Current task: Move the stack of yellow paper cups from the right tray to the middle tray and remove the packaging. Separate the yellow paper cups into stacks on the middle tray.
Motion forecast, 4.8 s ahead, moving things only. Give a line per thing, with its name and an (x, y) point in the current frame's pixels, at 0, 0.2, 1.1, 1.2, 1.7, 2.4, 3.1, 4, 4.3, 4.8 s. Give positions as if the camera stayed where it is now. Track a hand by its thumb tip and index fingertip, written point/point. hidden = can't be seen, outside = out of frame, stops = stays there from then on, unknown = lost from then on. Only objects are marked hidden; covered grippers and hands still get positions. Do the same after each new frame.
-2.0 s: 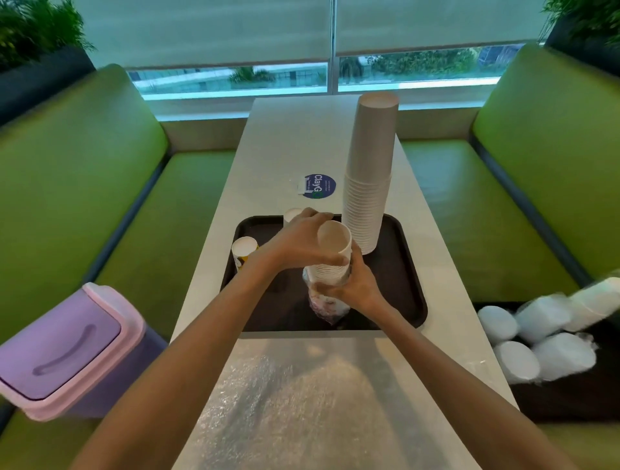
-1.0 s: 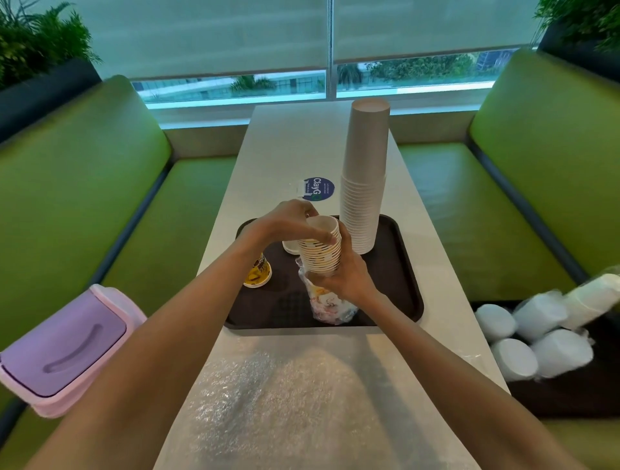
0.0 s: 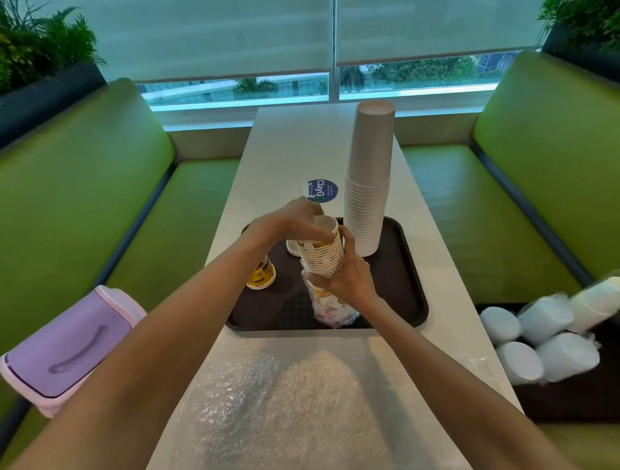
yellow paper cup: (321, 232) (319, 220) (237, 223) (242, 233) (254, 267) (254, 267) (254, 267) (254, 267) (254, 267) hidden
yellow paper cup: hidden hidden (322, 230) (322, 230) (317, 231) (323, 236) (323, 237) (259, 211) (231, 225) (246, 260)
left hand: (334, 233)/(327, 214) (332, 211)/(318, 190) (260, 246)/(231, 222) (266, 256)/(234, 231) (276, 220)/(256, 192) (338, 247)/(328, 224) (341, 245)/(324, 224) (278, 239)/(271, 221) (257, 247)/(228, 222) (275, 226)/(256, 202)

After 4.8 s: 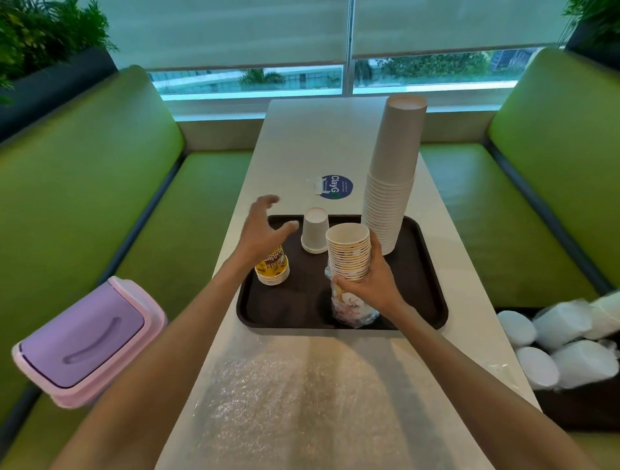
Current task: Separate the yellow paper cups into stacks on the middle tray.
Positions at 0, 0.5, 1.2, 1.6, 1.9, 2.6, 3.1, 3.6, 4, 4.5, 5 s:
yellow paper cup: (348, 235) (357, 237) (352, 226) (308, 210) (255, 206) (273, 256) (273, 256) (273, 256) (273, 256) (273, 256) hidden
yellow paper cup: hidden hidden hidden (354, 240) (353, 241) (345, 242) (348, 242) (342, 231) (318, 233) (252, 211) (271, 256)
left hand: (296, 222)/(276, 196) (365, 248)/(351, 216) (345, 212)/(329, 192) (313, 232)/(297, 218) (275, 226)/(247, 201) (318, 224)/(302, 198) (360, 254)/(350, 224) (343, 221)/(326, 202) (320, 255)/(314, 240) (273, 229)/(241, 206) (281, 214)/(263, 190)

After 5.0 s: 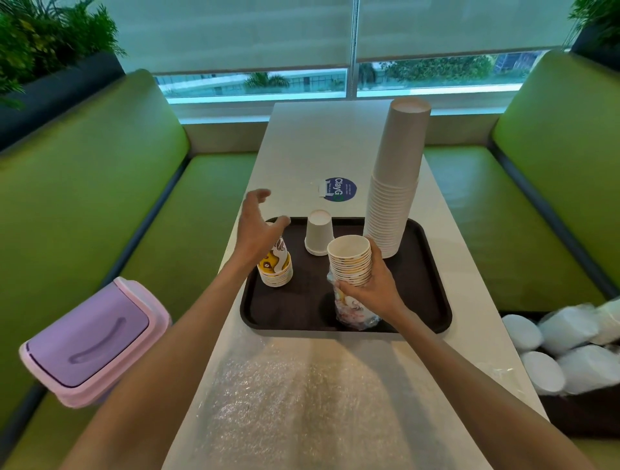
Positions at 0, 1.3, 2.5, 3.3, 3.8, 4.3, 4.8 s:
yellow paper cup: (349, 248) (341, 243) (276, 248) stops
yellow paper cup: hidden hidden (349, 255) (351, 254) (347, 255) (337, 247) (277, 180)
left hand: (285, 216)/(267, 192) (337, 237)/(322, 222) (283, 227)/(249, 193) (357, 267)/(348, 239) (360, 258)/(345, 230) (335, 244)/(319, 222) (292, 207)/(270, 186)

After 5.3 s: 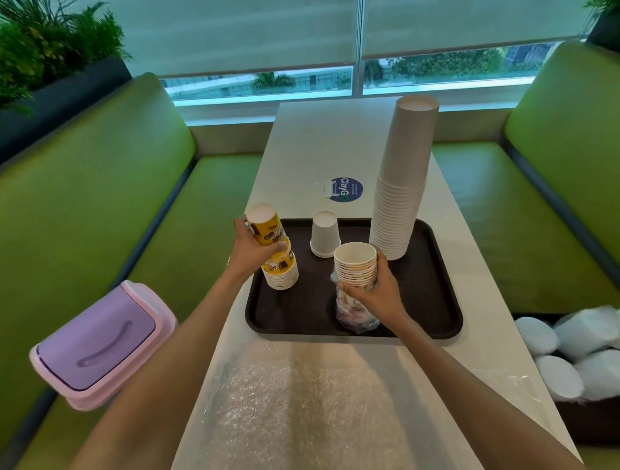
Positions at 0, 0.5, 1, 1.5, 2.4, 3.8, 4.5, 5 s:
stack of yellow paper cups: (356, 271) (354, 272) (358, 281) (357, 284) (360, 277) (357, 280) (356, 287) (360, 280)
yellow paper cup: (266, 227) (274, 243) (274, 243) (274, 243) (274, 243) hidden hidden hidden
yellow paper cup: (355, 255) (352, 257) (360, 261) (360, 264) (327, 236) (278, 240) stops
yellow paper cup: hidden hidden hidden hidden (360, 265) (357, 264) (359, 267) (342, 260)
left hand: (286, 243)/(255, 220) (343, 241)/(337, 215) (370, 271)/(356, 246) (373, 270)/(356, 253) (333, 259)/(325, 248) (365, 271)/(350, 237) (369, 271)/(352, 254) (337, 269)/(329, 251)
right hand: (337, 284)/(366, 244) (336, 287)/(360, 246) (339, 291)/(362, 248) (339, 296)/(358, 254) (344, 291)/(364, 253) (342, 295)/(358, 255) (339, 294)/(358, 256) (342, 292)/(364, 255)

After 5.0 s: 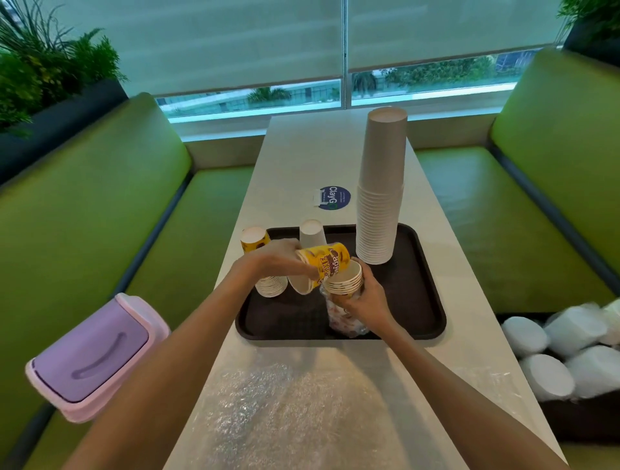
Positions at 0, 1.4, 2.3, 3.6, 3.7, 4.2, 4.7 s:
yellow paper cup: (320, 265) (257, 253) (257, 253) (257, 253) (257, 253) hidden hidden
yellow paper cup: hidden (334, 272) (337, 271) (239, 210) (249, 229) (257, 249) (257, 249)
left hand: (318, 273)/(311, 257) (326, 257)/(321, 232) (349, 278)/(334, 261) (267, 229)/(229, 212) (270, 235)/(231, 218) (325, 227)/(314, 208) (359, 285)/(346, 256)
right hand: (326, 296)/(346, 260) (321, 298)/(341, 263) (324, 299)/(341, 264) (334, 299)/(354, 267) (334, 298)/(354, 267) (334, 298)/(351, 273) (337, 301)/(357, 265)

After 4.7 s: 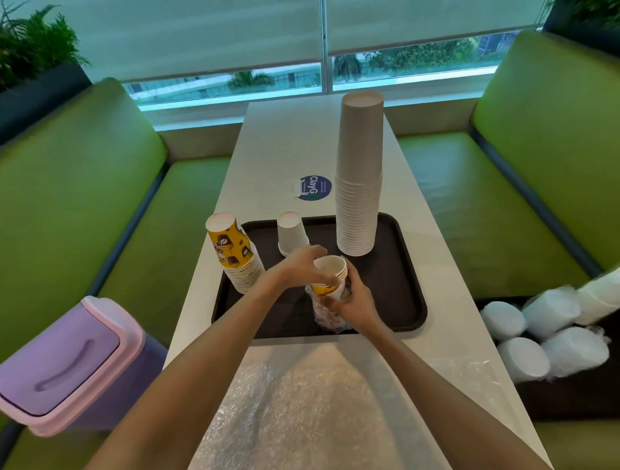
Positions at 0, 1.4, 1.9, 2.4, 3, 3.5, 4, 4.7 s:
clear plastic cup sleeve: (330, 317) (334, 315) (332, 315) (330, 315) (334, 316) (340, 311) (343, 299) (342, 293)
yellow paper cup: (328, 270) (220, 176) (218, 220) (229, 239) stops
yellow paper cup: hidden (330, 281) (330, 281) (327, 280) (334, 280) (313, 275) (298, 259) (200, 191)
left hand: (339, 279)/(327, 249) (255, 203)/(212, 178) (237, 228)/(198, 210) (302, 231)/(293, 206) (345, 287)/(335, 253) (314, 264)/(300, 255) (297, 267)/(292, 267) (232, 211)/(193, 193)
right hand: (318, 296)/(338, 258) (319, 295)/(335, 266) (317, 297)/(337, 266) (315, 298)/(331, 268) (322, 300)/(337, 273) (327, 297)/(337, 271) (332, 290)/(343, 268) (331, 269)/(345, 247)

